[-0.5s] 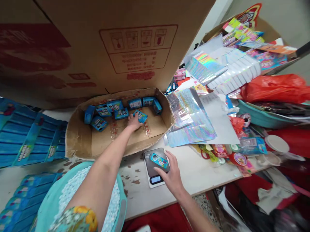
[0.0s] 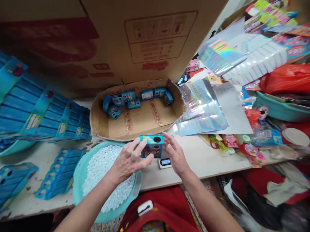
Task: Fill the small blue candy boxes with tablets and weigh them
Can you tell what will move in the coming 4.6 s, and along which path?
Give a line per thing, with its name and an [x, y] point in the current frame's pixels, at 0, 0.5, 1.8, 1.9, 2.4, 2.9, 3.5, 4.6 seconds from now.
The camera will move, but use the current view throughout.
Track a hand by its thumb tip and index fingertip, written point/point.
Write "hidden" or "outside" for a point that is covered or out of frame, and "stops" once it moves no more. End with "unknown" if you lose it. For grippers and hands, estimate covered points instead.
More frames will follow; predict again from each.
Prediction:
small blue candy box: [152, 145] [120, 198] [118, 183] [113, 185] [107, 184] [106, 178] [107, 178] [114, 180]
handful of white tablets: hidden hidden [92, 187] [86, 191] [85, 189] [83, 185] [82, 186] [95, 182]
left hand: [141, 155]/[153, 155] [111, 201]/[113, 175] [88, 176]/[94, 175] [79, 181]/[85, 179] [76, 176]/[81, 176] [74, 172]/[80, 171] [78, 173]/[82, 174] [92, 168]/[95, 171]

